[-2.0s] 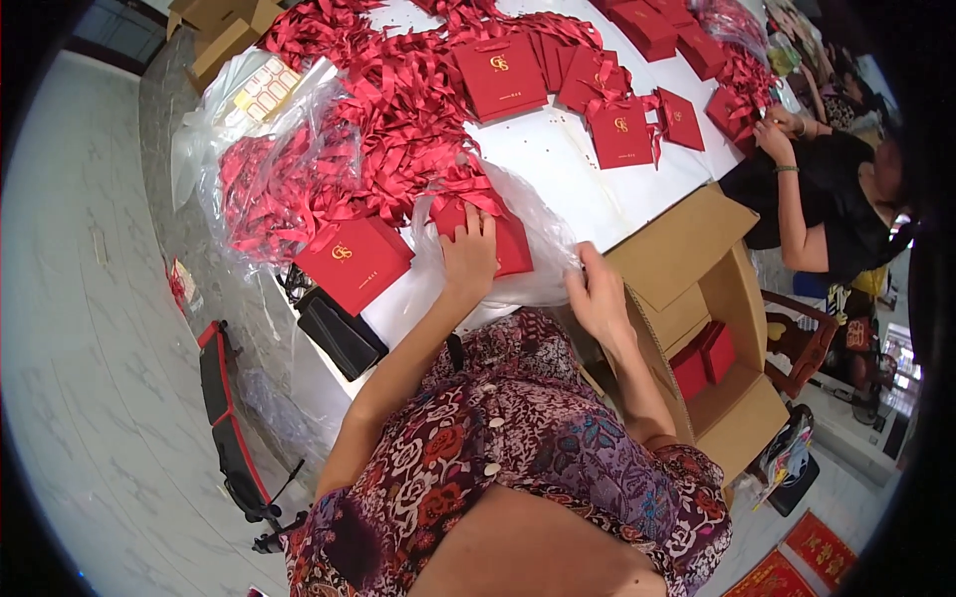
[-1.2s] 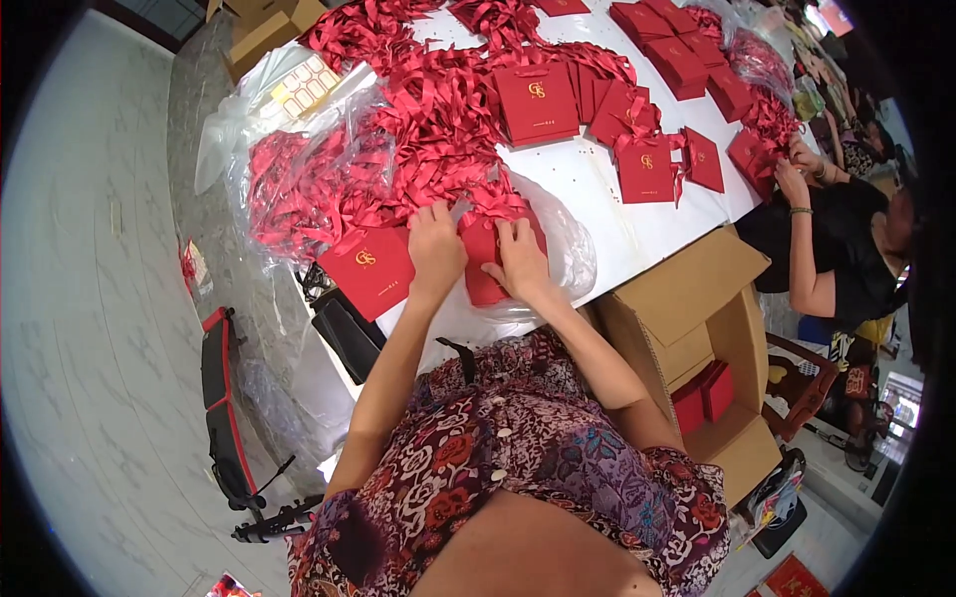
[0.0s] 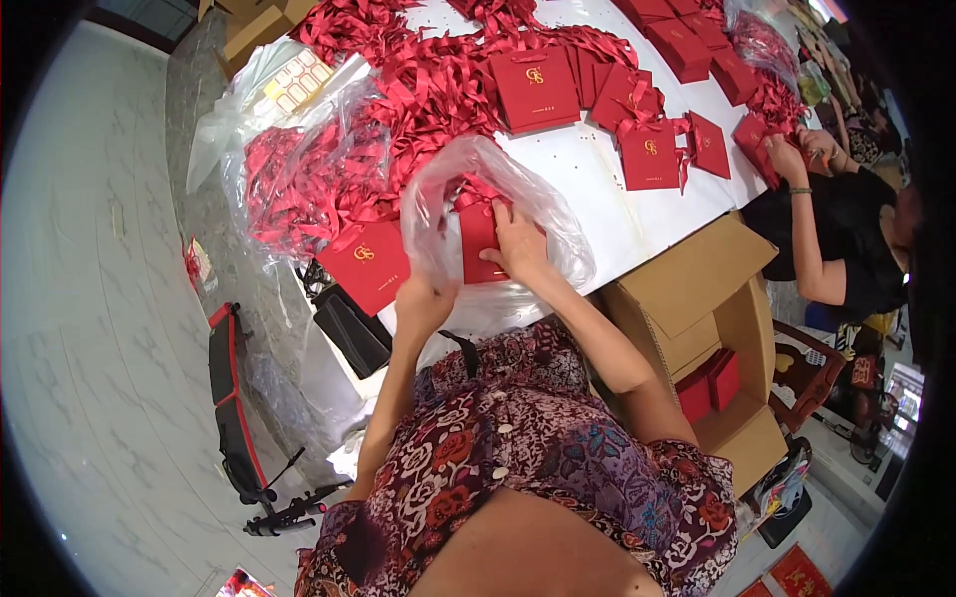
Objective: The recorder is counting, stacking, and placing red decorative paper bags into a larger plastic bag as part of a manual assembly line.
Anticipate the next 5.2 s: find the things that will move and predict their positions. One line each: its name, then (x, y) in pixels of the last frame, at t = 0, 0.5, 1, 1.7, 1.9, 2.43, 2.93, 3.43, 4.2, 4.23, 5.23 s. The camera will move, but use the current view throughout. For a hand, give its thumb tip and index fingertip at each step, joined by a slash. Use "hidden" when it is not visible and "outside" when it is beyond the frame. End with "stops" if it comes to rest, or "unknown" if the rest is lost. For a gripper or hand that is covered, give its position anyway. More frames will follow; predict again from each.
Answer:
clear plastic bag: (493, 231) (464, 233) (471, 223) (488, 232) (494, 234) (507, 230) stops
stack of red paper bags: (490, 239) (482, 238) (479, 221) (499, 236) (498, 240) (496, 240) (504, 245) (503, 254) stops
stack of red paper bags: (535, 88) (535, 88) (535, 88) (535, 88) (535, 88) (535, 88) (537, 84) (544, 79) (540, 88) (540, 88) (612, 162)
left hand: (450, 275)/(429, 256) (420, 270)/(415, 248) (492, 267)/(486, 235) (503, 264)/(498, 224) (504, 266)/(496, 225) (511, 272)/(503, 241) (514, 250)/(519, 230) (502, 80)/(495, 40) (491, 106)/(475, 72) (492, 108)/(476, 74) (572, 143)/(565, 134)
right hand: (484, 256)/(498, 201) (481, 252)/(495, 200) (488, 241)/(492, 205) (561, 235)/(569, 213) (572, 238)/(577, 211) (557, 135)/(565, 137) (537, 98)/(544, 102) (538, 98)/(544, 98) (538, 103)/(551, 94) (540, 104)/(554, 95) (582, 199)/(617, 188)

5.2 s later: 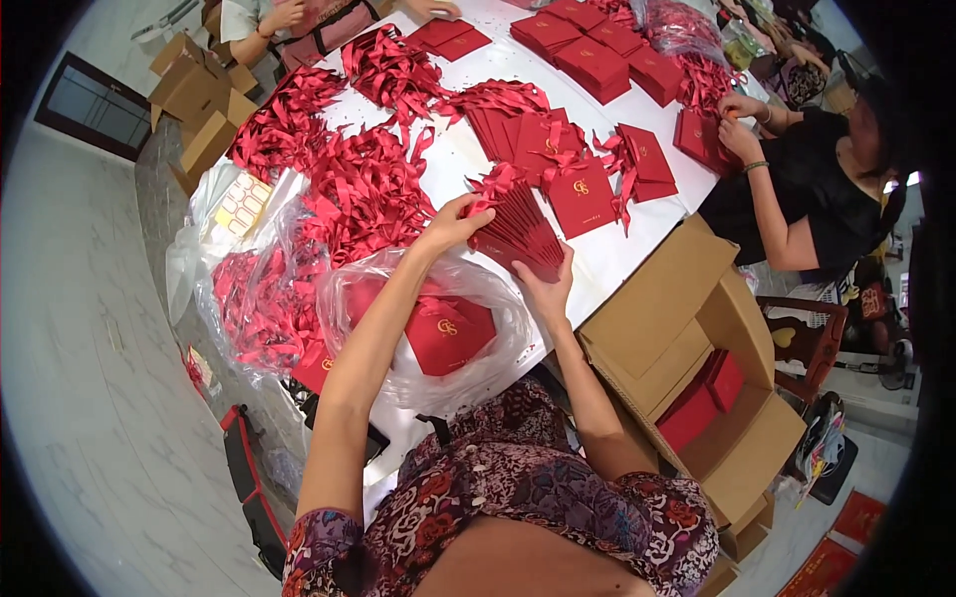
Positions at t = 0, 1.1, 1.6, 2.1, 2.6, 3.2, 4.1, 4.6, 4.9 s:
left hand: (494, 212)/(489, 203) (510, 210)/(499, 201) (500, 207)/(498, 208) (500, 244)/(482, 238) (494, 240)/(486, 235) (489, 227)/(483, 208) (496, 232)/(482, 217) (495, 239)/(491, 224) (492, 239)/(495, 230)
right hand: (517, 261)/(549, 240) (518, 275)/(552, 256) (516, 279)/(549, 259) (519, 278)/(553, 260) stops

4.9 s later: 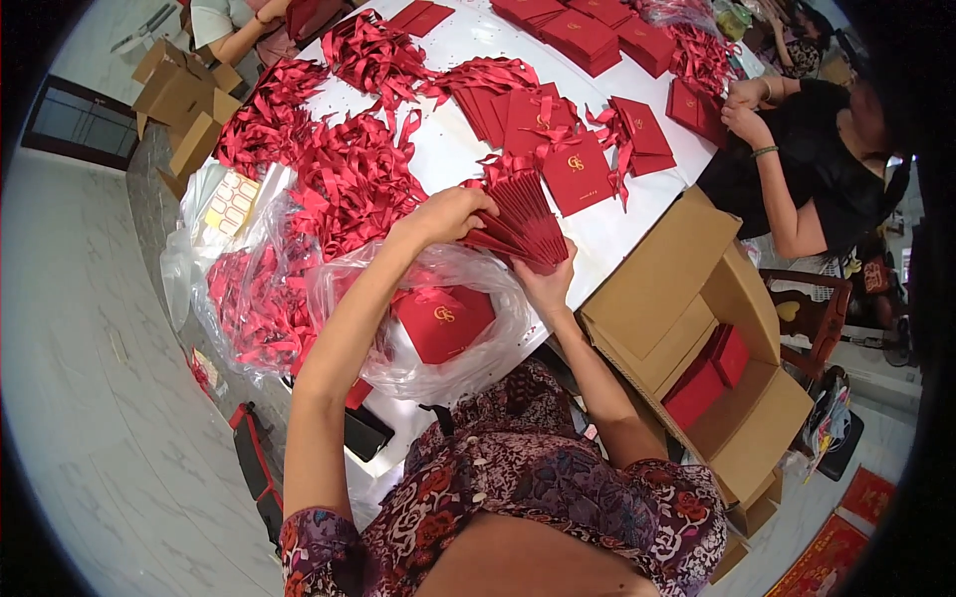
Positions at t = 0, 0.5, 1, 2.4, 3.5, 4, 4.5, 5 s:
stack of red paper bags: (521, 221) (522, 221) (518, 219) (529, 212) (443, 274) (477, 253) (506, 251) (428, 305)
left hand: (486, 220)/(488, 211) (482, 218)/(486, 211) (481, 208)/(478, 195) (513, 253)/(534, 151) (420, 302)/(389, 252) (424, 341)/(425, 346) (457, 363)/(455, 366) (432, 364)/(421, 332)
right hand: (514, 256)/(554, 234) (512, 257)/(553, 235) (513, 254)/(555, 233) (543, 241)/(555, 207) (464, 279)/(468, 229) (509, 257)/(511, 219) (557, 246)/(542, 230) (444, 289)/(439, 288)

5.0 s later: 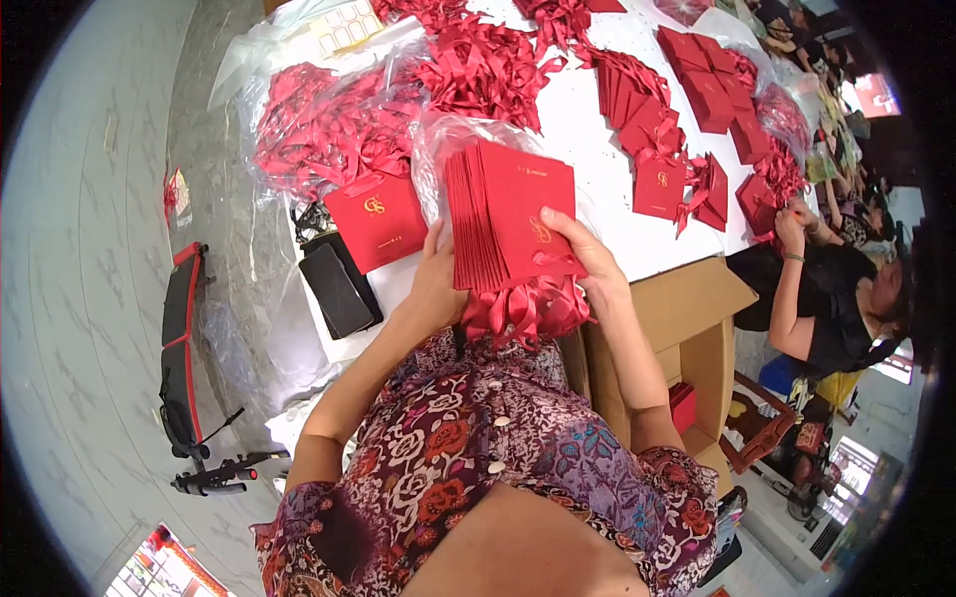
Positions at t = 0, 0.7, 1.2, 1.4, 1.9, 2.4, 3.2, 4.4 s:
clear plastic bag: (448, 164) (480, 203) (502, 203) (515, 204) (515, 204) (516, 219) (528, 234) (529, 248)
stack of red paper bags: (511, 216) (532, 226) (531, 231) stops
left hand: (473, 278)/(481, 240) (479, 298)/(476, 294) (498, 297)/(488, 289) (529, 254)/(529, 229) (531, 268)/(526, 224) (516, 280)/(523, 224) (515, 277)/(524, 224) (514, 275)/(529, 231)
right hand: (549, 209)/(529, 207) (564, 230)/(552, 230) (544, 227)/(539, 224) (537, 228)/(534, 225) (531, 231)/(526, 227) (562, 235)/(551, 241) (556, 305)/(556, 298) (509, 347)/(514, 334)

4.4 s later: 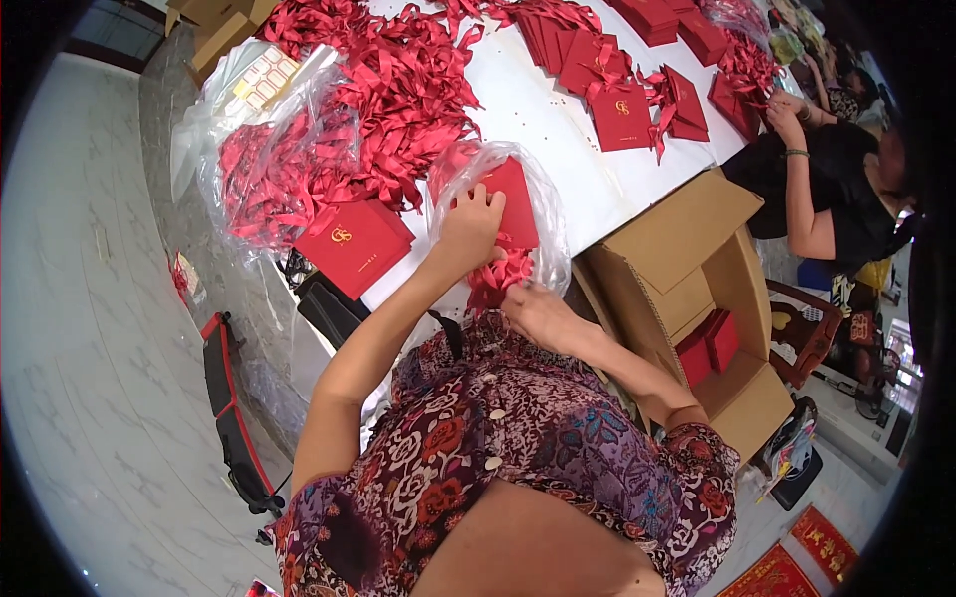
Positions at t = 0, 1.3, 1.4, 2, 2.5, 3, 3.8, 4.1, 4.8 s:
clear plastic bag: (500, 224) (507, 226) (508, 227) (492, 230) (481, 224) (480, 232) (467, 208) stops
stack of red paper bags: (497, 209) (490, 212) (491, 212) (482, 223) (478, 215) (474, 219) (457, 192) (457, 188) (470, 212)
left hand: (497, 254)/(495, 207) (497, 247)/(497, 206) (499, 236)/(500, 208) (500, 263)/(497, 211) (472, 253)/(437, 209) (462, 250)/(458, 238) (447, 220)/(444, 219) (437, 216)/(388, 184) (510, 142)/(514, 114)
right hand: (513, 327)/(515, 313) (561, 180)/(571, 172) (541, 193)/(551, 190) (536, 192)/(544, 181) (519, 204)/(535, 188) (514, 207)/(544, 175) (483, 184)/(512, 169) (488, 179)/(517, 163) (588, 131)/(623, 116)

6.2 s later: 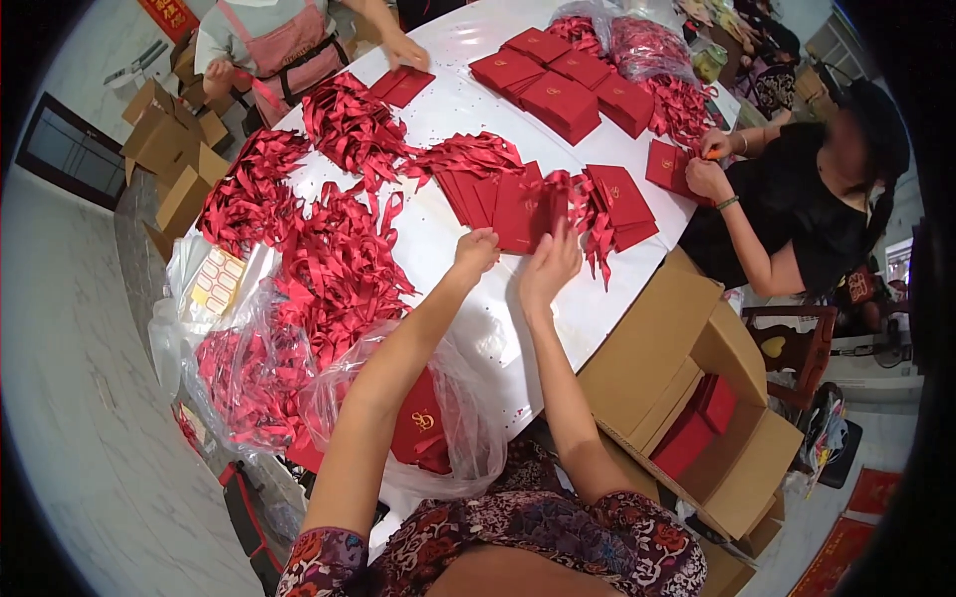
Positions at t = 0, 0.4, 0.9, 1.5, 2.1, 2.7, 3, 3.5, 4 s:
small stack of red paper bags: (559, 213) (515, 211) (497, 194) (515, 240) (492, 263) (500, 291) (495, 288) (506, 302) (541, 314)
fanned stack of red paper bags: (500, 201) (493, 204) (470, 191) (487, 238) (465, 272) (468, 290) (460, 291) (467, 290) (479, 300)
left hand: (498, 234)/(498, 236) (496, 239)/(502, 235) (475, 205)/(461, 212) (484, 255)/(484, 253) (500, 294)/(465, 296) (490, 288)/(486, 293) (482, 285)/(450, 277) (487, 281)/(446, 277) (492, 286)/(437, 275)
right hand: (547, 240)/(564, 223) (500, 219)/(533, 203) (500, 217)/(520, 196) (500, 242)/(515, 224) (495, 284)/(509, 268) (495, 304)/(509, 296) (502, 300)/(514, 287) (508, 306)/(521, 298) (549, 316)/(557, 311)

